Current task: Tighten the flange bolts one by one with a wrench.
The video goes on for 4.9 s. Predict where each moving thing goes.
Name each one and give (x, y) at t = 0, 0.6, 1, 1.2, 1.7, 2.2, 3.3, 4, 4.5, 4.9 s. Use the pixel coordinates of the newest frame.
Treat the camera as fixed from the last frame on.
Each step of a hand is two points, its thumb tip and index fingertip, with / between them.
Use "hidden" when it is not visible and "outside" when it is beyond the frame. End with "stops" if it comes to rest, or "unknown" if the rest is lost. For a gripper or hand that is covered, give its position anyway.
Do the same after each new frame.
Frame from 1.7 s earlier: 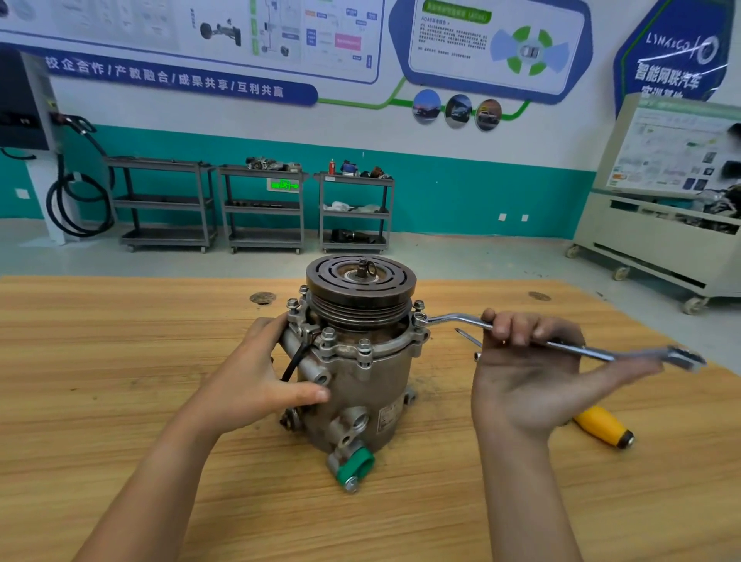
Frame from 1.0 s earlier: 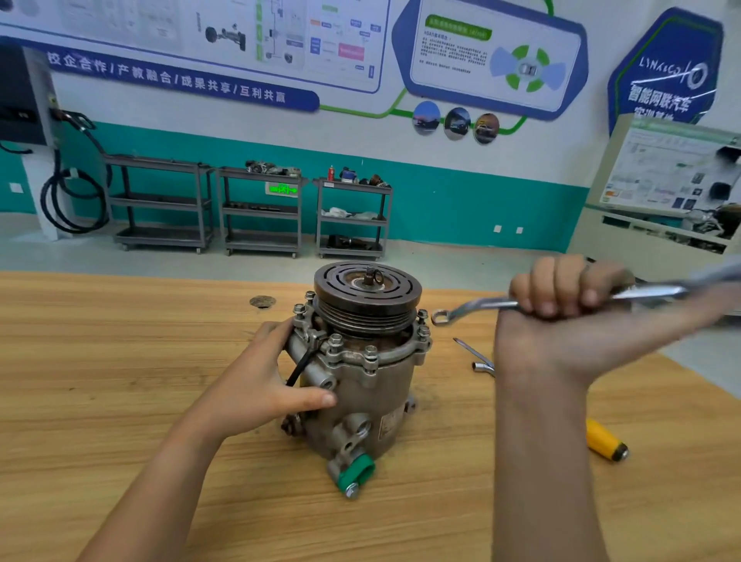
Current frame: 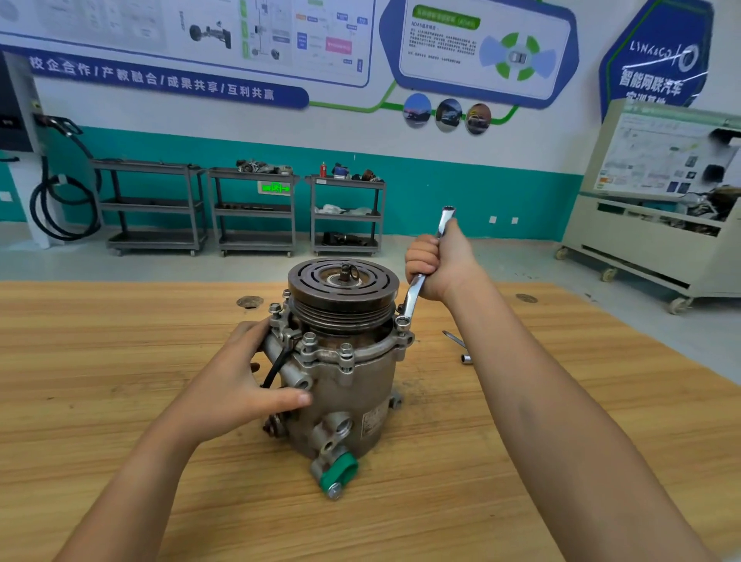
silver offset ring wrench: (427, 264) (488, 294) (488, 381) (329, 397) (540, 254) (474, 266) (371, 416) (507, 273) (467, 293) (473, 284)
left hand: (312, 401)/(296, 311) (311, 404)/(296, 313) (313, 403)/(294, 312) (310, 397)/(296, 314) (312, 405)/(297, 314) (312, 404)/(295, 313) (316, 406)/(294, 311) (313, 404)/(290, 303) (314, 406)/(282, 302) (316, 411)/(284, 309)
right hand: (458, 213)/(442, 245) (571, 271)/(509, 286) (543, 280)/(415, 337) (250, 425)/(302, 397) (627, 201)/(525, 257) (530, 221)/(490, 255) (334, 415)/(351, 405) (593, 228)/(530, 270) (521, 268)/(489, 288) (538, 247)/(496, 277)

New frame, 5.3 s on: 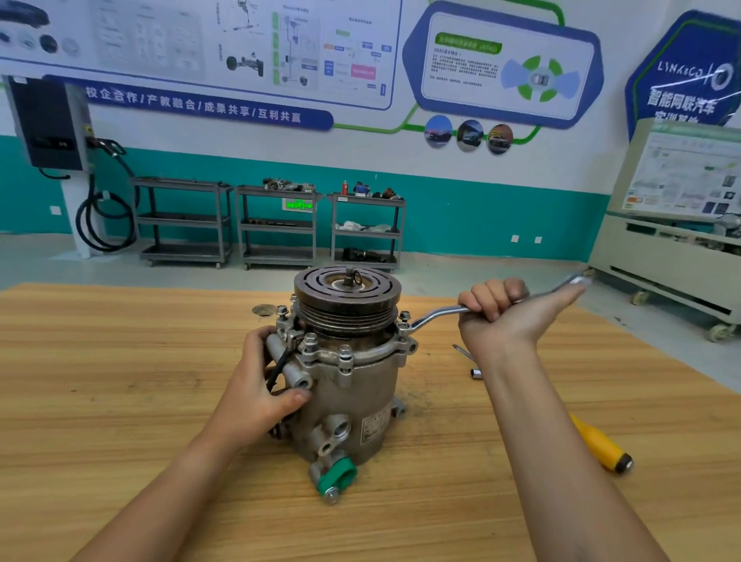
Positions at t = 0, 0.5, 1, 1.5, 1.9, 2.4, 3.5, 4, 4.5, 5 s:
silver offset ring wrench: (494, 305) (511, 333) (298, 360) (499, 278) (465, 278) (507, 331) (498, 246) (475, 285) (467, 296) (455, 278)
left hand: (314, 394)/(291, 329) (312, 388)/(290, 328) (309, 390)/(294, 356) (310, 389)/(289, 326) (310, 388)/(292, 329) (309, 387)/(291, 329) (316, 382)/(292, 330) (308, 375)/(283, 328) (309, 380)/(290, 328) (312, 381)/(290, 328)
right hand: (585, 277)/(518, 299) (622, 331)/(532, 332) (206, 366)/(291, 368) (595, 221)/(523, 261) (526, 231)/(483, 262) (616, 334)/(529, 329) (577, 159)/(504, 227) (531, 248)/(494, 272) (523, 269)/(487, 286) (504, 240)/(473, 265)

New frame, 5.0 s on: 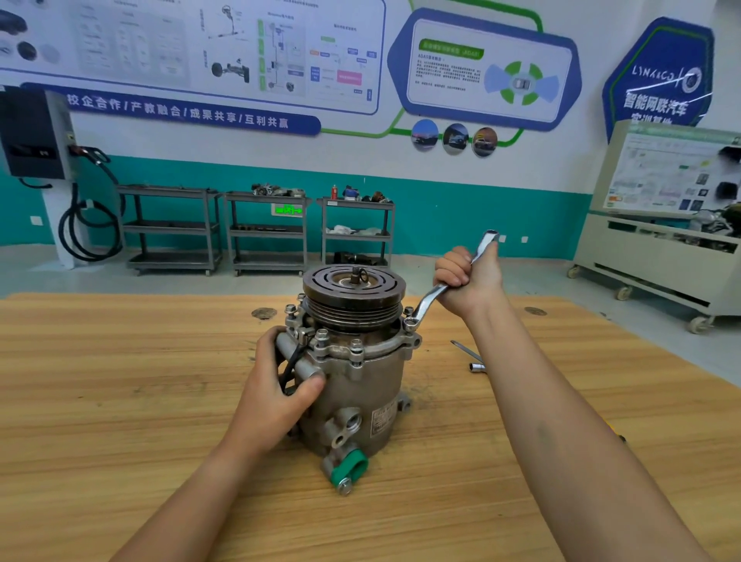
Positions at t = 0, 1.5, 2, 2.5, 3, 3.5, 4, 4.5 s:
silver offset ring wrench: (455, 275) (320, 366) (425, 318) (498, 285) (457, 279) (520, 339) (321, 439) (513, 289)
left hand: (323, 377)/(300, 326) (311, 359)/(302, 345) (322, 378)/(300, 324) (321, 374)/(295, 323) (324, 371)/(298, 326) (325, 367)/(295, 323) (325, 372)/(302, 330) (325, 377)/(298, 324)
right hand: (500, 237)/(473, 261) (249, 384)/(297, 371) unknown

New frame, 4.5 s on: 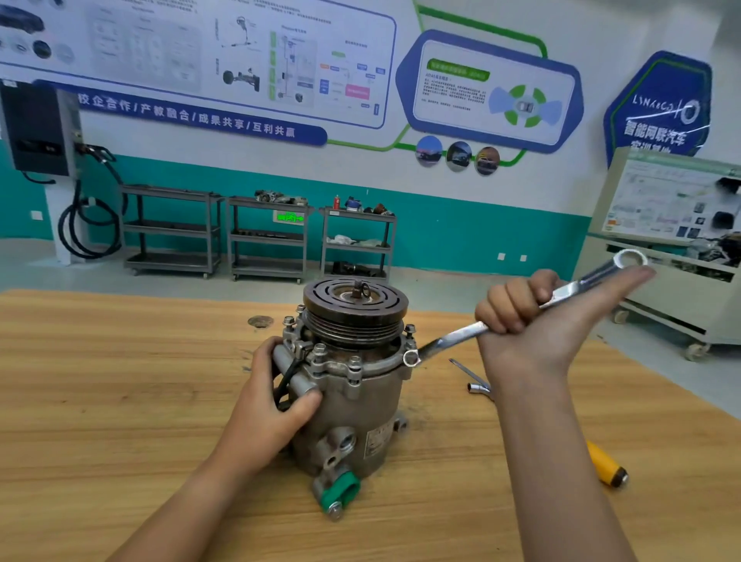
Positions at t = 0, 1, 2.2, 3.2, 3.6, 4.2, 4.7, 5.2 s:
silver offset ring wrench: (519, 313) (499, 336) (507, 314) (470, 324) (516, 361) (545, 362) (506, 287) (498, 301)
right hand: (653, 273)/(551, 302) (555, 305)/(524, 325) (540, 243)/(450, 322) (524, 311)/(495, 319) (622, 376)/(543, 358) (657, 320)/(558, 330) (582, 245)/(534, 269) (577, 257)/(523, 282)

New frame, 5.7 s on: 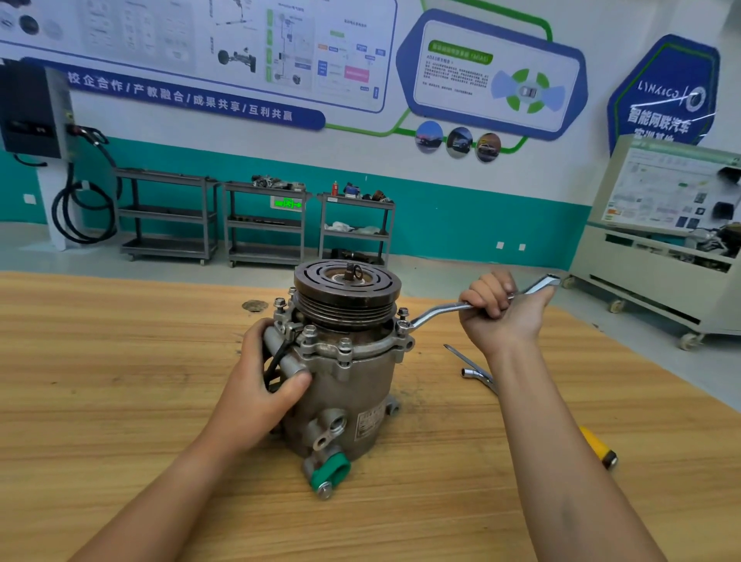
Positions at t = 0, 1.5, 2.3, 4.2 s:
silver offset ring wrench: (485, 302) (366, 353) (505, 299) (340, 337)
left hand: (305, 368)/(282, 317) (310, 369)/(293, 337) (305, 372)/(285, 317) (313, 362)/(293, 342)
right hand: (562, 280)/(513, 293) (319, 298)/(311, 361) (552, 264)/(540, 288) (296, 291)/(299, 355)

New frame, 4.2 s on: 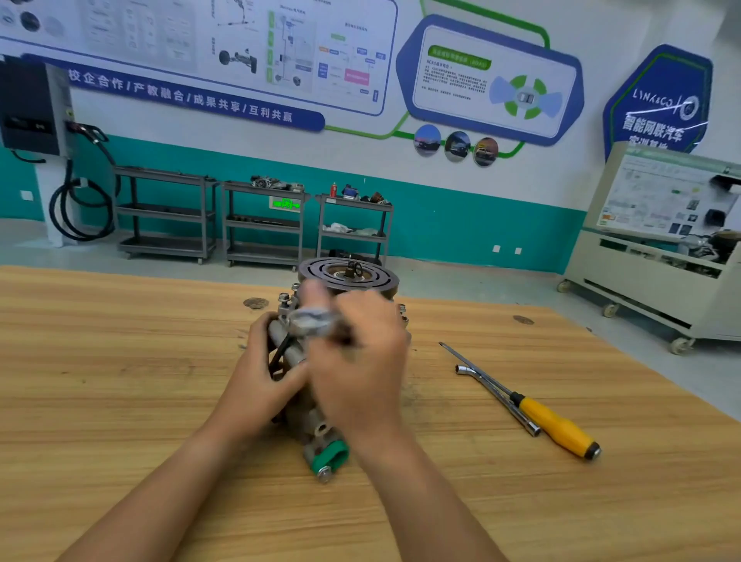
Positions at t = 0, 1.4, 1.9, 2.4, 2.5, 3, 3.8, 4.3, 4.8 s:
silver offset ring wrench: (345, 327) (489, 321) (393, 399) (482, 332) (544, 304) (501, 302) (480, 298) (503, 372) (517, 309)
left hand: (316, 354)/(296, 336) (308, 362)/(286, 309) (315, 362)/(287, 311) (308, 362)/(287, 312) stops
right hand: (306, 284)/(307, 343) (512, 296)/(515, 315) (359, 339)/(368, 398) (471, 269)/(427, 351) (612, 243)/(567, 318) (539, 270)/(531, 294) (504, 260)/(511, 286) (539, 330)/(518, 379) (616, 238)/(515, 297)

